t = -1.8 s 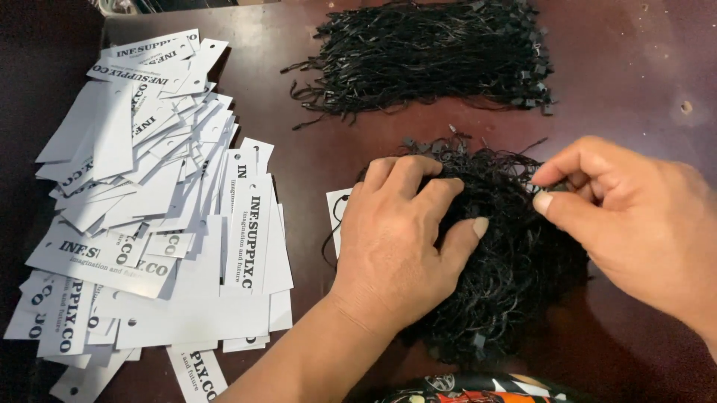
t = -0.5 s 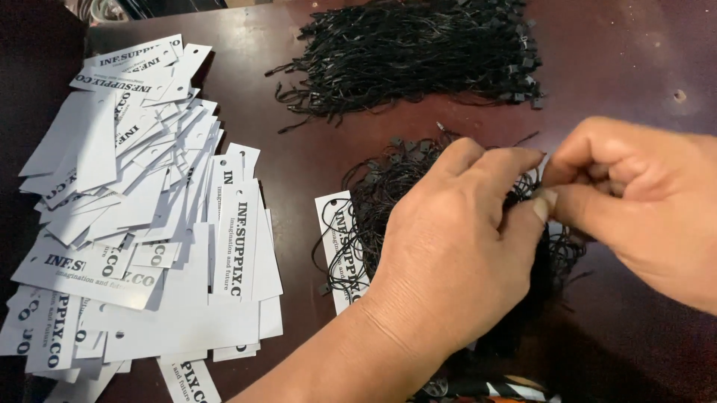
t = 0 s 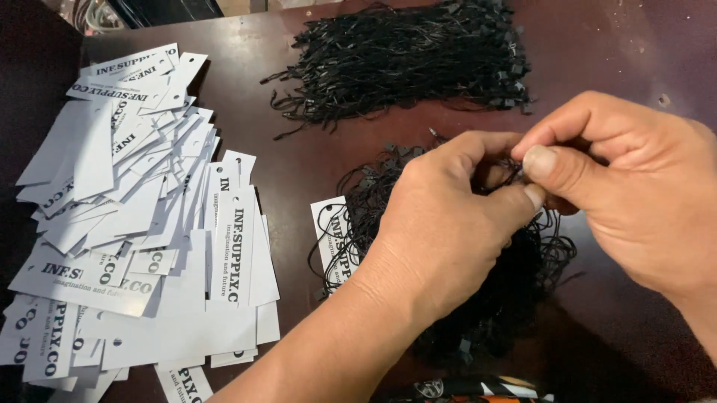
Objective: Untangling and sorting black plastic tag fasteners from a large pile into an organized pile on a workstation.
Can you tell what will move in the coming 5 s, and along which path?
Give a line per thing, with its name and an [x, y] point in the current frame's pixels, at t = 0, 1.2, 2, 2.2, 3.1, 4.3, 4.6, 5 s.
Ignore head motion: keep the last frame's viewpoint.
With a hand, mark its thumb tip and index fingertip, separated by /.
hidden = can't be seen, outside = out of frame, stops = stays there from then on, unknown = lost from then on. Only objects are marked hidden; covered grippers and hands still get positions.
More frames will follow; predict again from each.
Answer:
black string tag fastener: [515, 174] [524, 184] [578, 138] [595, 99] [436, 96] hidden hidden hidden
left hand: [533, 194]/[536, 150] [483, 182]/[493, 208] [537, 216]/[518, 253] [511, 191]/[515, 224] [328, 103]/[345, 118] [328, 73]/[324, 59] [442, 184]/[438, 170] [432, 176]/[430, 170]
right hand: [523, 154]/[520, 155] [555, 183]/[550, 176] [640, 49]/[645, 46] [680, 24]/[688, 21] [539, 83]/[543, 70] [567, 67]/[564, 49] [529, 237]/[529, 244] [532, 266]/[543, 263]

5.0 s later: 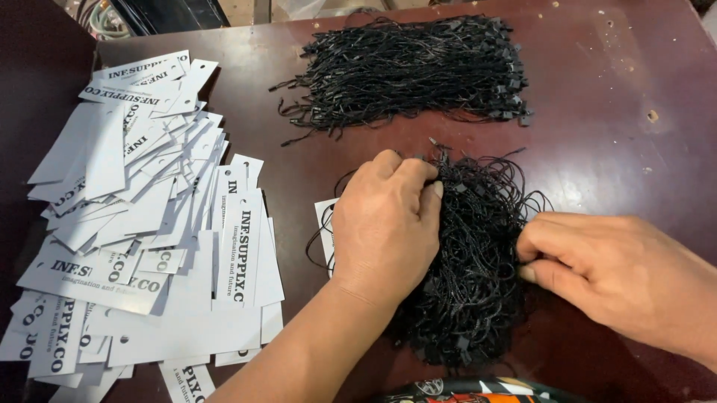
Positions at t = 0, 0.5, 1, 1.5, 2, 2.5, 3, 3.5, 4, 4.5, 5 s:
left hand: [433, 184]/[430, 179] [433, 185]/[435, 174] [443, 201]/[439, 194] [440, 202]/[439, 192] [518, 213]/[502, 203] [475, 182]/[475, 180] [466, 194]/[476, 194] [474, 199]/[482, 200] [429, 291]/[414, 277] [424, 255]/[418, 252] [382, 230]/[382, 231]
right hand: [527, 272]/[538, 270] [552, 213]/[528, 212] [529, 212]/[530, 219] [559, 199]/[549, 198] [530, 194]/[528, 196] [530, 200]/[522, 197] [486, 173]/[495, 194] [506, 184]/[509, 200] [488, 243]/[487, 233] [509, 217]/[530, 220] [528, 195]/[523, 184]

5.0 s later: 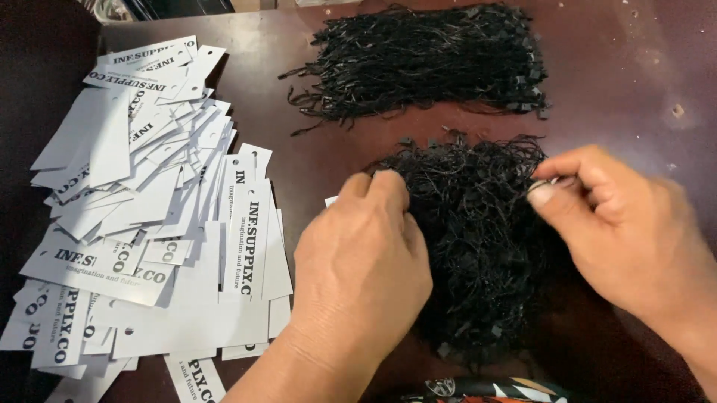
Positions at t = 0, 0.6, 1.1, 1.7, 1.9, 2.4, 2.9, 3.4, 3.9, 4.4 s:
white printed paper tag: [330, 201] [330, 201] [330, 201] [321, 212] stops
left hand: [393, 223]/[393, 224] [356, 244]/[383, 230] [384, 242]/[391, 240] [370, 246]/[390, 231] [374, 253]/[389, 241] [372, 255]/[392, 244] [386, 242]/[394, 246] [385, 198]/[396, 162] [371, 200]/[368, 209] [378, 264]/[392, 250]

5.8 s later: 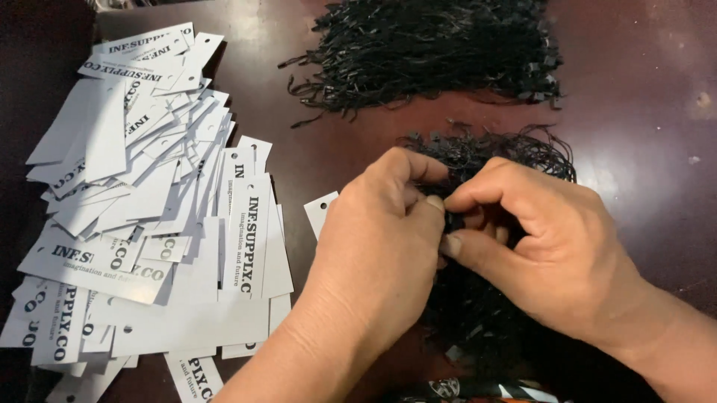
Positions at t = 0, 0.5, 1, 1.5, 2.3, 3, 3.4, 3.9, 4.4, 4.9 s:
black string tag fastener: [446, 219] [476, 210] [488, 199] [524, 180] [506, 168] [549, 173] [482, 179] [529, 149] [454, 87] [460, 27]
left hand: [424, 205]/[445, 181] [425, 220]/[458, 211] [389, 217]/[413, 205] [526, 214]/[504, 129] [525, 212]/[526, 200] [477, 227]/[477, 257] [353, 249]/[353, 271] [533, 201]/[501, 131] [332, 93]/[343, 127] [332, 44]/[337, 62]
right hand: [452, 232]/[455, 206] [511, 187]/[505, 203] [529, 181]/[533, 175] [528, 174]/[523, 170] [534, 134]/[528, 129] [601, 110]/[608, 97] [597, 129]/[610, 107] [542, 128]/[546, 124] [580, 69]/[587, 59] [578, 17]/[578, 5]

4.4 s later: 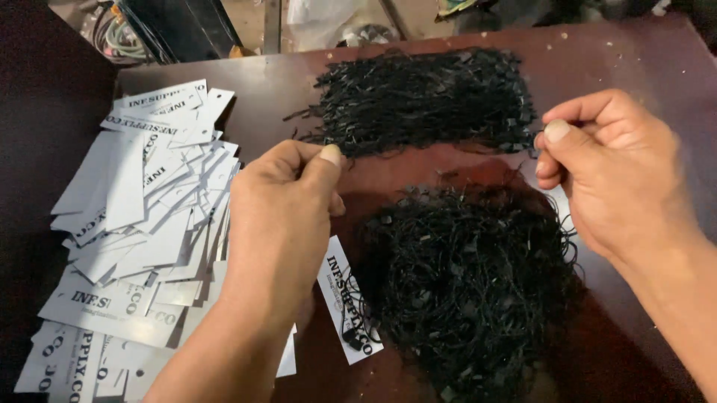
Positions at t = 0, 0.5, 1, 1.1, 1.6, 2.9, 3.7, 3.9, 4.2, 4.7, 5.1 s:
black string tag fastener: [439, 143] [443, 86] hidden hidden hidden hidden hidden hidden hidden hidden hidden
black string tag fastener: hidden hidden hidden hidden hidden [437, 242] [490, 230] [514, 220] [502, 201] [445, 181] [442, 188]
left hand: [331, 153]/[341, 184] [330, 102]/[335, 117] [334, 114]/[325, 94] [339, 136]/[329, 110] [366, 226]/[360, 237] [398, 185]/[401, 219] [497, 279]/[471, 188] [492, 251]/[496, 245] [469, 224]/[473, 265] [340, 179]/[345, 223] [328, 190]/[342, 210]
right hand: [550, 124]/[555, 116] [547, 76]/[546, 67] [544, 78]/[539, 67] [551, 99]/[544, 85] [547, 186]/[535, 183] [465, 256]/[455, 250] [499, 226]/[500, 218] [555, 201]/[550, 187] [528, 180]/[527, 179] [558, 176]/[555, 173] [552, 190]/[547, 183]

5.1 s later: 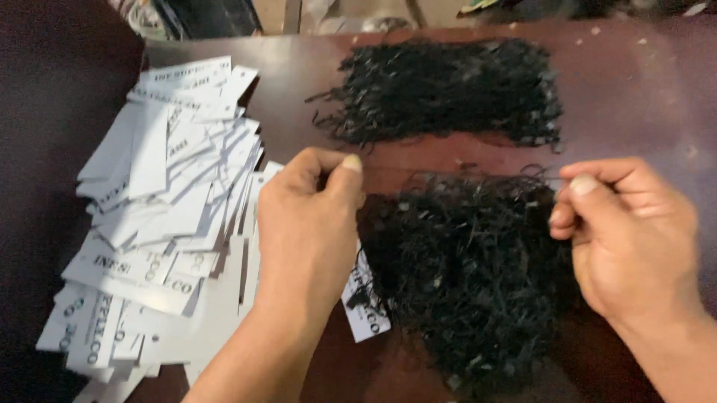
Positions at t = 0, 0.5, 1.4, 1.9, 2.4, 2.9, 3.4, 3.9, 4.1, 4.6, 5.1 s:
black string tag fastener: [462, 172] [471, 108] hidden hidden hidden hidden hidden hidden hidden hidden hidden
black string tag fastener: hidden hidden hidden hidden hidden hidden hidden [373, 238] [449, 203] [484, 198] [495, 202]
white printed paper tag: [364, 300] [364, 300] [364, 300] [351, 320] [352, 307] [356, 293] [357, 274] [365, 308] stops
left hand: [349, 165]/[361, 186] [352, 93]/[363, 120] [381, 232]/[384, 223] [368, 210]/[362, 221] [354, 230]/[368, 228] [349, 296]/[344, 294] [320, 309]/[344, 303] [344, 277]/[354, 275] [425, 206]/[423, 218] [467, 184]/[469, 201] [481, 183]/[497, 175]
right hand: [573, 182]/[569, 175] [586, 115]/[590, 113] [476, 196]/[464, 187] [469, 204]/[459, 196] [475, 203]/[463, 195] [475, 202]/[465, 192] [476, 203]/[466, 193] [505, 185]/[500, 175] [481, 207]/[480, 186] [489, 202]/[488, 213] [482, 214]/[475, 199]

